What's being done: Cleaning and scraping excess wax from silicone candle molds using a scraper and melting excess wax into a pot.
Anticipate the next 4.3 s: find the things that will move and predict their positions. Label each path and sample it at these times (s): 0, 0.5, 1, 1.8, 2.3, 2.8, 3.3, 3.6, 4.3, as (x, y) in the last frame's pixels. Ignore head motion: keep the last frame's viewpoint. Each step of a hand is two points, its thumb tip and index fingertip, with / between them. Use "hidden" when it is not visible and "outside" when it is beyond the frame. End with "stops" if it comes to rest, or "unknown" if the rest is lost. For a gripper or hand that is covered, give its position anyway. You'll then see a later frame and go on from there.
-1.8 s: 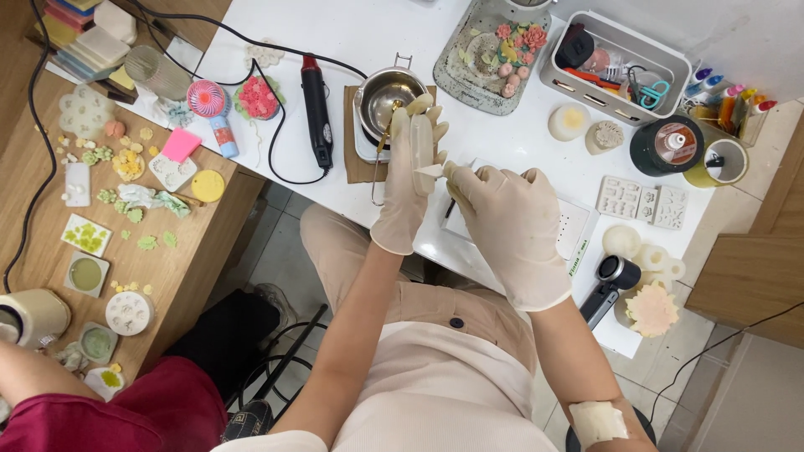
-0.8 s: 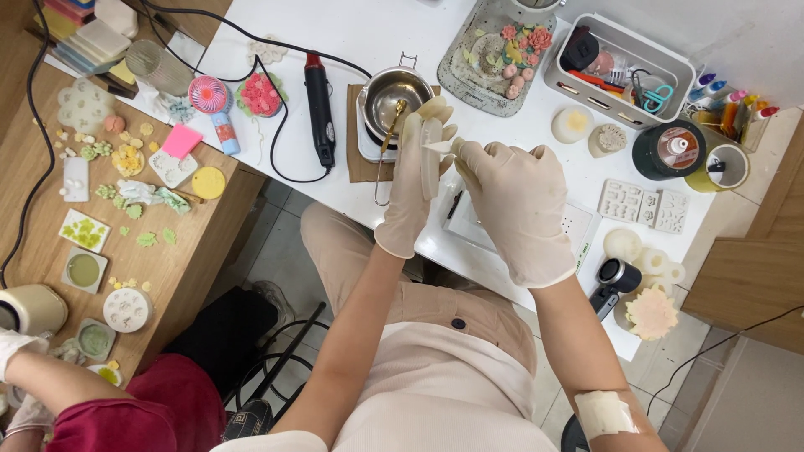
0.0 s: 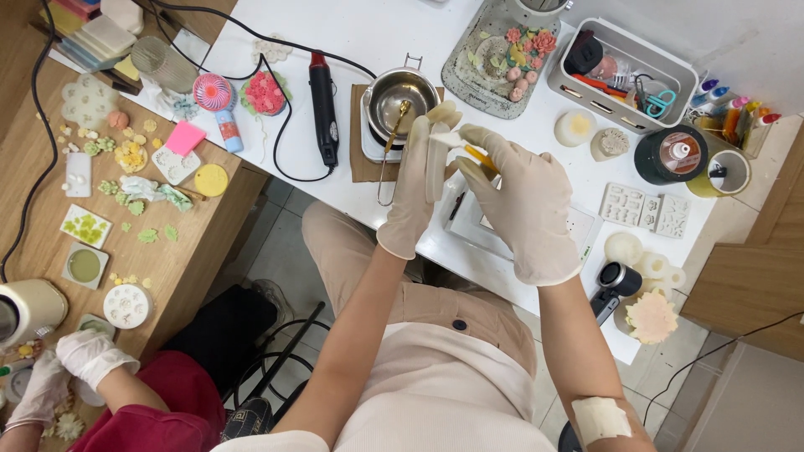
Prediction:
translucent white silicone mold: (436, 161) (444, 177) (452, 183) (454, 186) (430, 175) (362, 174) (324, 180) (327, 184) (352, 172)
yellow-handled scraper: (471, 151) (477, 142) (492, 153) (515, 167) (495, 163) (470, 85) (413, 77) (419, 84) (448, 108)
left hand: (418, 123)/(447, 108) (439, 137)/(451, 128) (441, 142)/(453, 134) (447, 147)/(450, 137) (420, 136)/(446, 130) (339, 131)/(380, 122) (293, 144)/(335, 126) (286, 146)/(339, 121) (312, 138)/(352, 102)
right hand: (459, 165)/(467, 133) (446, 159)/(453, 143) (455, 164)/(459, 149) (463, 159)/(460, 152) (448, 164)/(439, 162) (432, 94)/(431, 93) (395, 98)/(419, 101) (407, 109)/(428, 108) (436, 104)/(452, 113)

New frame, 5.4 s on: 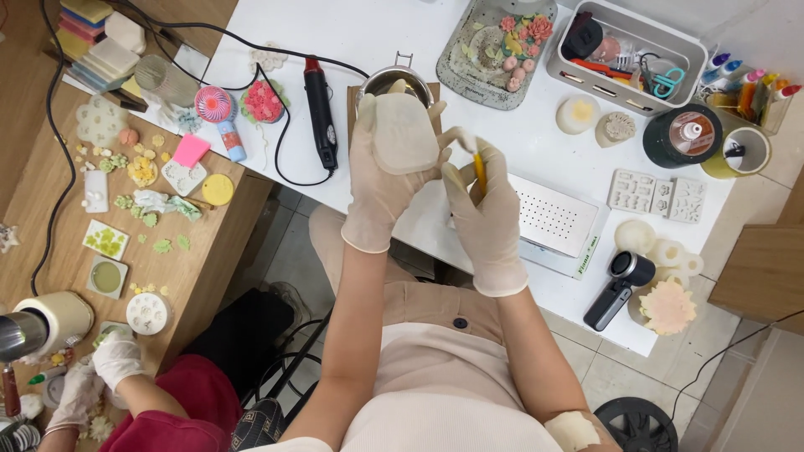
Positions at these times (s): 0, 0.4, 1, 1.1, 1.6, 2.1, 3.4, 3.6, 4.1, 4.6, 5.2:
translucent white silicone mold: (404, 134) (420, 141) (421, 138) (421, 137) (415, 147) (407, 150) (400, 158) (396, 158) (392, 158) (382, 139) (393, 147)
yellow-handled scraper: (477, 163) (467, 161) (425, 159) (424, 155) (429, 135) (442, 148) (425, 134) (420, 131) (418, 139) (429, 139) (434, 133)
left hand: (369, 107)/(406, 88) (381, 105)/(426, 79) (389, 109)/(423, 71) (387, 110)/(418, 72) (420, 131)/(426, 113) (374, 118)/(408, 96) (379, 138)/(399, 122) (375, 137)/(393, 124) (371, 138)/(392, 124) (392, 140)/(391, 111) (401, 151)/(400, 125)
right hand: (448, 173)/(465, 145) (468, 167)/(469, 142) (425, 164)/(445, 167) (426, 162)/(446, 163) (428, 136)/(449, 145) (438, 149)/(455, 154) (422, 140)/(435, 141) (421, 135)/(434, 141) (414, 140)/(430, 144) (424, 140)/(442, 149) (428, 134)/(447, 140)

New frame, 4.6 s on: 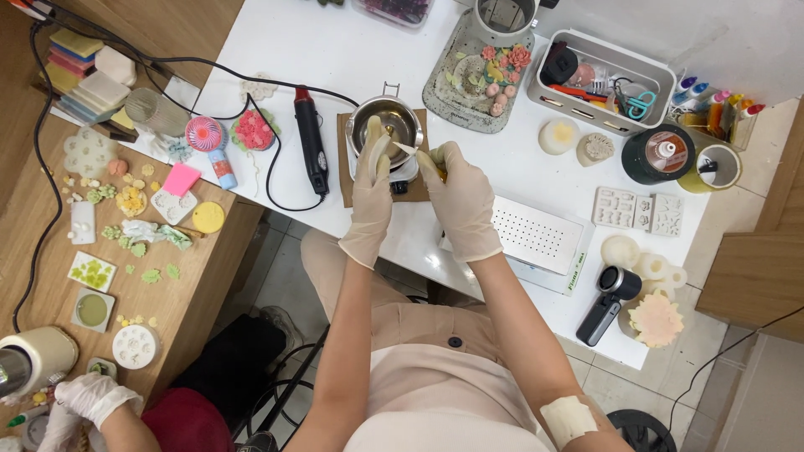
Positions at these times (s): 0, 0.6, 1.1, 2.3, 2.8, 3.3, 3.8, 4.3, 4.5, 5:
translucent white silicone mold: (376, 157) (387, 164) (378, 165) (345, 163) (344, 172) (379, 205) (379, 204) (369, 204) (348, 200) (346, 191)
yellow-handled scraper: (422, 156) (426, 149) (428, 166) (413, 147) (415, 156) (409, 168) (416, 175) (434, 192) (438, 194) (398, 210)
left hand: (386, 157)/(384, 130) (395, 167)/(393, 143) (356, 152)/(370, 127) (338, 155)/(344, 135) (326, 163)/(346, 142) (366, 190)/(376, 182) (363, 190)/(375, 184) (355, 190)/(364, 184) (335, 189)/(338, 186) (331, 176)/(348, 167)
right hand: (418, 157)/(435, 165) (421, 150)/(440, 156) (424, 167)/(439, 173) (411, 144)/(423, 153) (412, 156)/(419, 159) (407, 171)/(413, 169) (418, 183)/(423, 180) (429, 195)/(437, 191) (429, 196)/(435, 186) (395, 218)/(402, 206)

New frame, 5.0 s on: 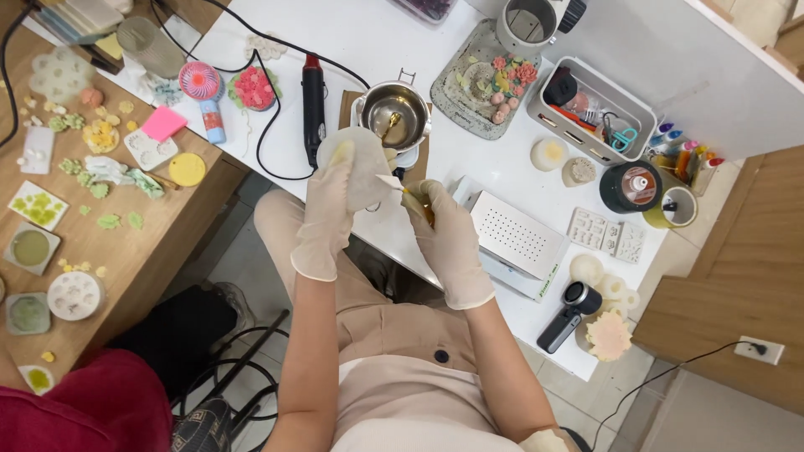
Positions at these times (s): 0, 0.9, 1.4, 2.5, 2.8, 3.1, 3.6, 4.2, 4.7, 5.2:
translucent white silicone mold: (356, 167) (387, 177) (392, 160) (394, 130) (392, 133) (395, 144) (385, 141) (363, 119) (370, 109) (382, 121)
yellow-handled scraper: (408, 193) (428, 195) (433, 161) (431, 129) (425, 131) (428, 137) (436, 154) (415, 164) (436, 172) (447, 179)
left hand: (345, 148)/(361, 144) (386, 166)/(396, 170) (389, 153)/(397, 159) (398, 116)/(391, 141) (393, 126)/(382, 146) (396, 137)/(388, 155) (389, 130)/(389, 147) (366, 100)/(373, 114) (356, 113)/(374, 92) (385, 95)/(390, 112)
right hand: (405, 200)/(412, 190) (419, 198)/(432, 192) (424, 160)/(431, 168) (424, 123)/(432, 134) (419, 119)/(428, 140) (420, 124)/(431, 148) (425, 150)/(437, 165) (414, 160)/(418, 183) (431, 164)/(433, 184) (440, 169)/(439, 194)

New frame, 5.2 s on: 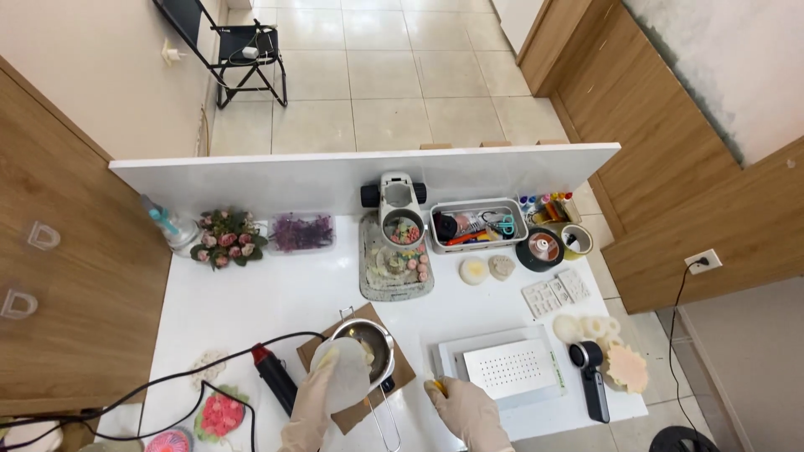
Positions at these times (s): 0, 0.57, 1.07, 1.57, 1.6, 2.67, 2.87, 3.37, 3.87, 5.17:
translucent white silicone mold: (342, 374) (407, 302) (446, 345) outside outside (394, 324) (402, 344) (398, 374) (368, 363) (372, 365)
yellow-handled scraper: (437, 383) (453, 385) (462, 388) hidden hidden (459, 339) (470, 344) (436, 342) (398, 367) (392, 375)
left hand: (329, 357)/(339, 356) (414, 312)/(404, 313) unknown
right hand: (427, 386)/(440, 397) (449, 391)/(454, 385) (460, 402)/(460, 385) (459, 362)/(451, 345) (458, 351)/(449, 335) (426, 346)/(429, 328) (435, 352)/(436, 326) (434, 353)/(422, 322) (399, 373)/(390, 351) (387, 380)/(392, 361)

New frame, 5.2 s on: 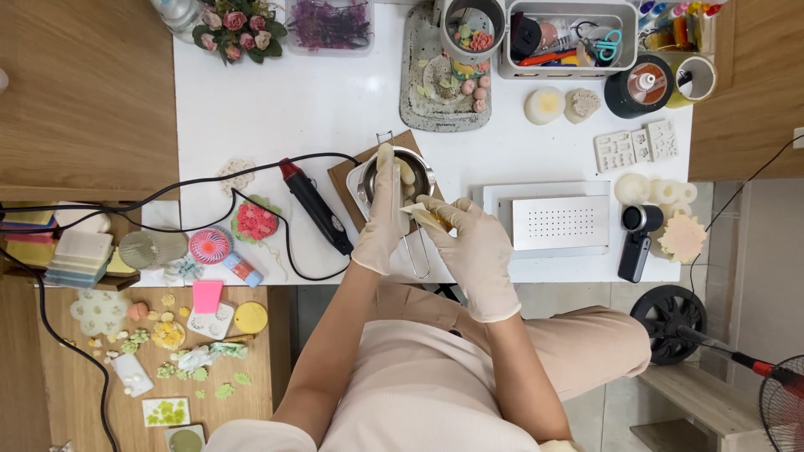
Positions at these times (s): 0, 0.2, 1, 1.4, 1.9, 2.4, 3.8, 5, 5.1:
translucent white silicone mold: (401, 196) (401, 194) (412, 204) (416, 206) (410, 212) (404, 207) (398, 198) (369, 195) (373, 196)
yellow-handled scraper: (427, 213) (434, 219) (443, 225) (443, 219) (437, 210) (428, 203) (421, 191) (425, 205) (425, 195)
left hand: (386, 148)/(402, 178) (385, 141)/(404, 163) (407, 152)/(417, 166) (411, 160)/(424, 176) (404, 168)/(420, 174) (397, 169)/(405, 175) (390, 166)/(395, 170) (351, 146)/(390, 138) (357, 144)/(395, 139)
right hand: (421, 218)/(428, 198) (429, 227)/(436, 207) (439, 234)/(445, 211) (437, 228)/(446, 209) (431, 217)/(441, 199) (423, 209)/(429, 195) (419, 194)/(424, 188) (423, 201)/(430, 209) (421, 198)/(427, 201)

